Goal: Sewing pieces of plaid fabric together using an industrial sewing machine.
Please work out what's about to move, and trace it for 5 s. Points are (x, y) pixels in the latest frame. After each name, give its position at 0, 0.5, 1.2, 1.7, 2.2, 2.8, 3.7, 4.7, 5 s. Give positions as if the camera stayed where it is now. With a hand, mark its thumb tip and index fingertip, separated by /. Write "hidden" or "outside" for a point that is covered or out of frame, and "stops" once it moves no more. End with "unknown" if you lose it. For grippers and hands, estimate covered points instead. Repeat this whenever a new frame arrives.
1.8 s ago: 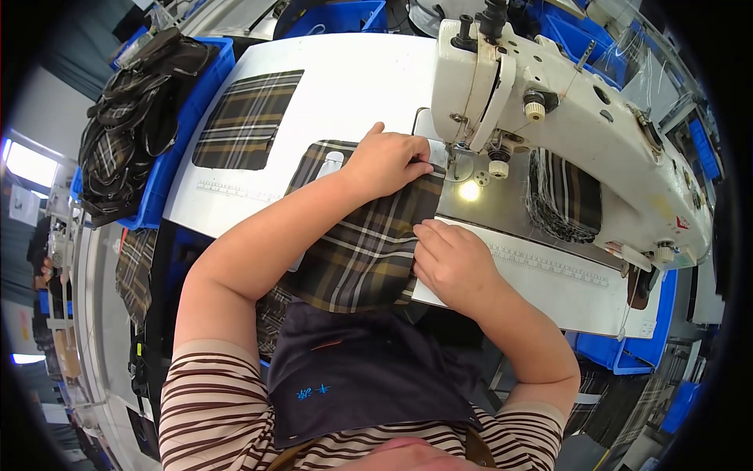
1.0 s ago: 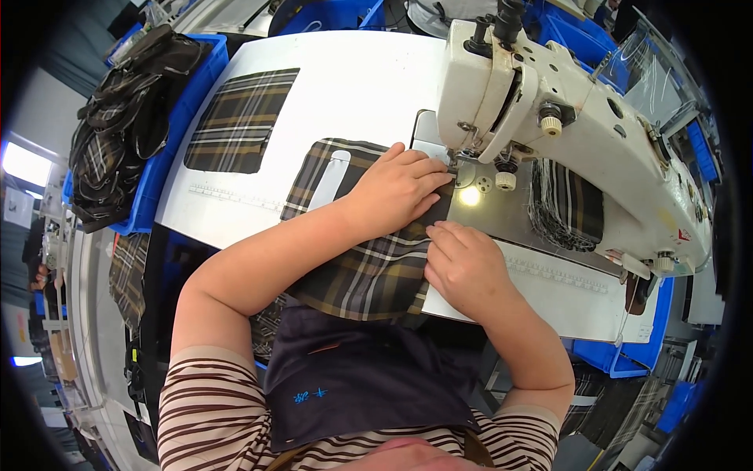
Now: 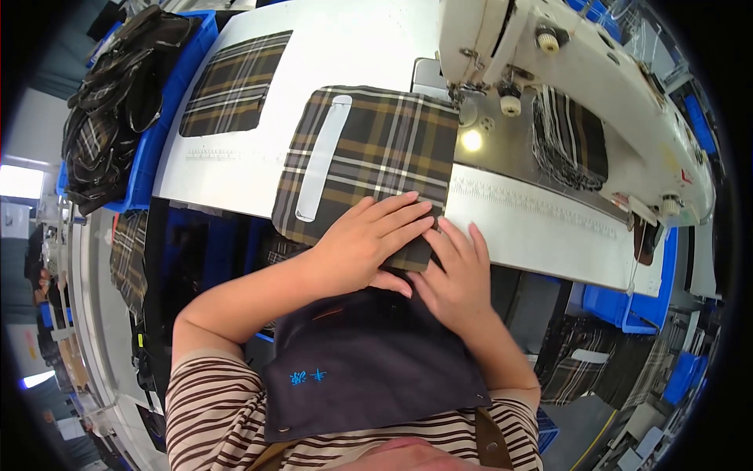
plaid fabric panel pair with white strip: (368, 172) (367, 176) (366, 179) (363, 177) (368, 144) (376, 107) (386, 63) (385, 54) (385, 53)
left hand: (407, 272)/(430, 219) (398, 264)/(412, 256) (401, 264)/(415, 257) (415, 243)/(433, 207) (425, 214)/(444, 175) unknown
right hand: (419, 274)/(421, 257) (407, 265)/(400, 272) (420, 271)/(419, 259) (428, 274)/(427, 262) (439, 245)/(437, 228) (445, 212)/(446, 190) (451, 160)/(455, 132) (453, 160)/(455, 136) (455, 163)/(456, 144)

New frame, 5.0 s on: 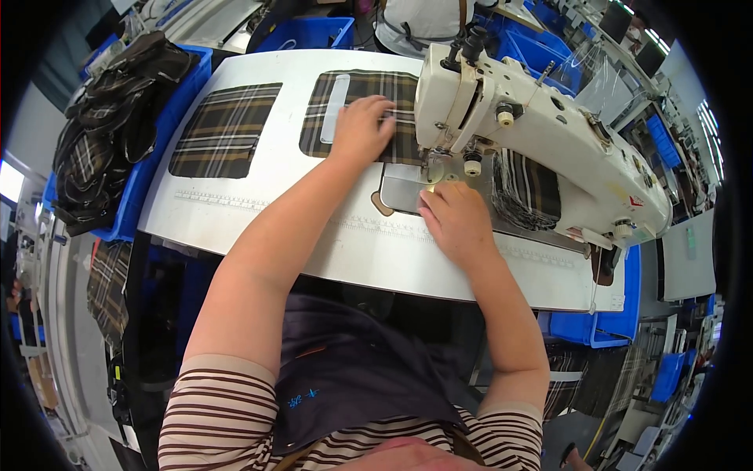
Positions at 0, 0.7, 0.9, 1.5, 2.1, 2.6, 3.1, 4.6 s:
plaid fabric panel pair with white strip: (366, 115) (375, 231) (387, 241) (576, 343) (550, 376) (567, 378) stops
plain plaid fabric panel: (225, 131) (225, 131) (225, 131) (225, 131) (225, 131) (225, 131) (222, 126) (354, 213)
plaid fabric panel with white strip: (109, 286) (109, 286) (109, 286) (109, 286) (109, 286) (109, 286) (109, 286) (103, 302)
left hand: (394, 129)/(395, 109) (380, 275)/(363, 252) (390, 275)/(385, 261) (373, 249)/(378, 244) (321, 209)/(323, 205) (228, 157)/(226, 148) (231, 153)/(232, 150) (138, 291)/(116, 279)
right hand: (423, 215)/(424, 198) (355, 323)/(346, 297) (394, 288)/(379, 278) (573, 374)/(579, 369) (551, 410)/(562, 416) (573, 329)/(588, 320) (413, 228)/(414, 219) (407, 235)/(412, 209)

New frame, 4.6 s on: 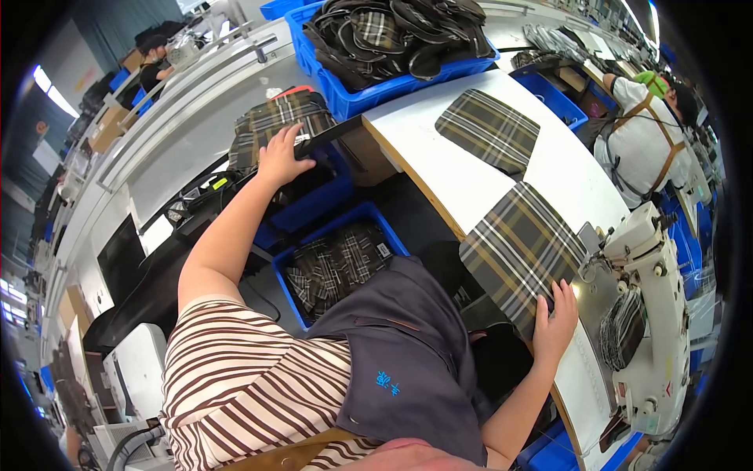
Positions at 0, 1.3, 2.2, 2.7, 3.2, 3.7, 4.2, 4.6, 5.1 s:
plaid fabric panel with white strip: (278, 127) (531, 252) (536, 254) (534, 253) (535, 261) (538, 261) (541, 258) (540, 258) (535, 257)
left hand: (309, 152)/(299, 127) (540, 174)/(536, 170) (571, 259)/(571, 251) (565, 260)/(563, 247) (568, 256)/(565, 248) (565, 263)/(572, 264) (564, 275)/(577, 270) (565, 275)/(576, 270) (507, 334)/(538, 310)
right hand: (543, 299)/(557, 285) (531, 297)/(547, 279) (523, 312)/(541, 293) (523, 314)/(541, 296) (532, 316)/(547, 301) (532, 317)/(547, 301) (534, 316)/(550, 300) (534, 318)/(550, 301) (503, 339)/(515, 331)

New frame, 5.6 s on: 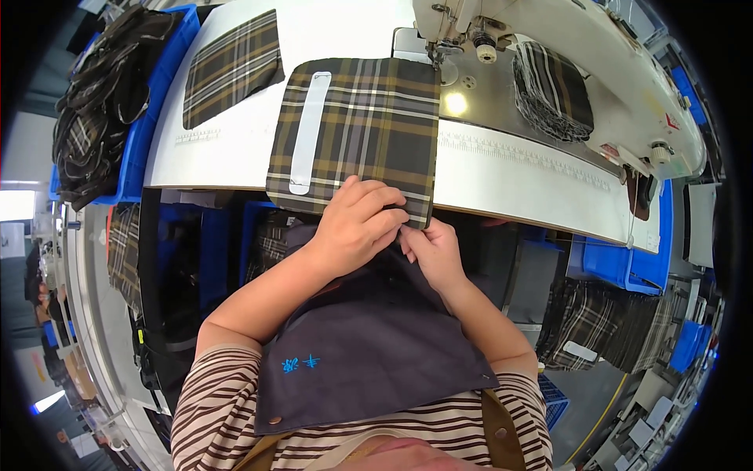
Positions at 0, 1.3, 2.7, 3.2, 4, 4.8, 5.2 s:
plaid fabric panel with white strip: (356, 139) (356, 132) (362, 89) (362, 73) (362, 58) (373, 57) (351, 117)
left hand: (390, 226)/(404, 213) (407, 207)/(417, 183) (421, 118)/(427, 88) (421, 94)/(419, 69) (415, 68)/(419, 54) (385, 43)/(385, 30) (369, 101)/(346, 94)
right hand: (402, 227)/(397, 232) (425, 235)/(421, 223) (443, 152)/(443, 148) (442, 128)/(442, 114) (442, 131)/(442, 103) (408, 265)/(405, 250) (378, 267)/(378, 241)

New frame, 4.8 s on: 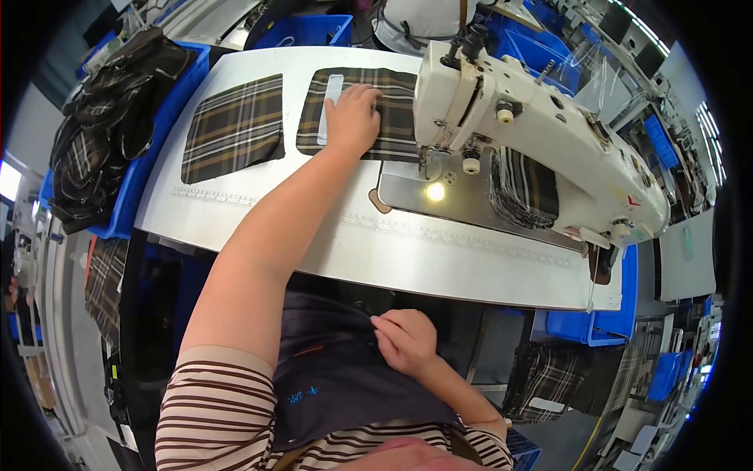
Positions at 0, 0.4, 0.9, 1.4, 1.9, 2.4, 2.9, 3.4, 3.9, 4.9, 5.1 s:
plaid fabric panel with white strip: (362, 114) (336, 175) (383, 234) (563, 361) (550, 380) (538, 381) stops
plain plaid fabric panel: (233, 128) (233, 128) (233, 128) (233, 128) (233, 128) (229, 130) (216, 134) (235, 139) (338, 215) stops
plaid fabric panel with white strip: (106, 283) (106, 283) (106, 283) (106, 283) (106, 283) (106, 283) (106, 283) (106, 283) (106, 283) (97, 280) (84, 287)
left hand: (376, 112)/(378, 97) (355, 173)/(334, 163) (389, 271)/(367, 266) (281, 159)/(285, 158) (207, 136)/(206, 125) (222, 147)/(220, 144) (243, 157)/(243, 141) (299, 172)/(299, 162) (246, 228)/(240, 217) (61, 275)/(60, 268) (55, 263)/(53, 255)
right hand: (377, 326)/(376, 315) (351, 323)/(352, 300) (401, 281)/(389, 273) (552, 362)/(554, 361) (534, 392)/(538, 392) (562, 393)/(569, 397) (460, 276)/(460, 263) (407, 227)/(412, 204) (396, 232)/(397, 206) stops

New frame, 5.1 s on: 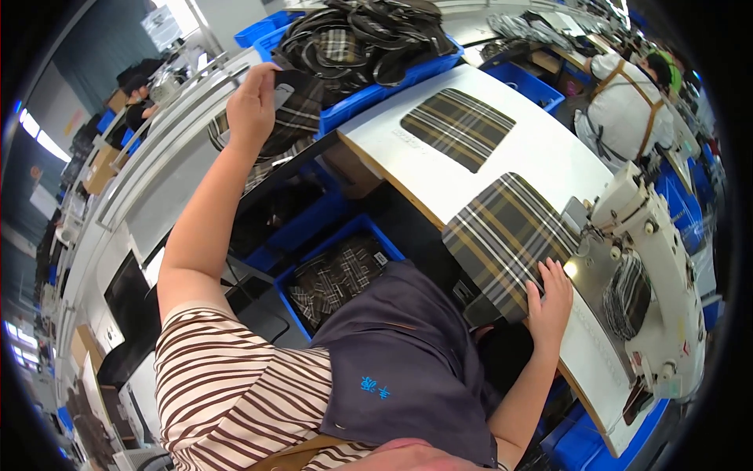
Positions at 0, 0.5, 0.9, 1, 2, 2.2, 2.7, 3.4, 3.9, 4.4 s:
plaid fabric panel with white strip: (280, 115) (534, 229) (516, 245) (513, 244) (520, 245) (520, 245) (522, 244) (528, 241) (528, 241) (519, 243)
left hand: (270, 75)/(274, 69) (517, 126)/(515, 129) (550, 197)/(552, 183) (561, 229)/(560, 213) (555, 237)/(553, 232) (555, 236)/(552, 233) (556, 235)/(559, 233) (556, 254)/(571, 245) (558, 252)/(572, 244) (496, 323)/(527, 295)
right hand: (532, 284)/(544, 267) (528, 290)/(533, 269) (526, 298)/(532, 285) (521, 301)/(529, 286) (522, 302)/(533, 286) (522, 302)/(533, 287) (523, 300)/(534, 286) (533, 297)/(543, 285) (536, 298)/(545, 285) (487, 328)/(495, 323)

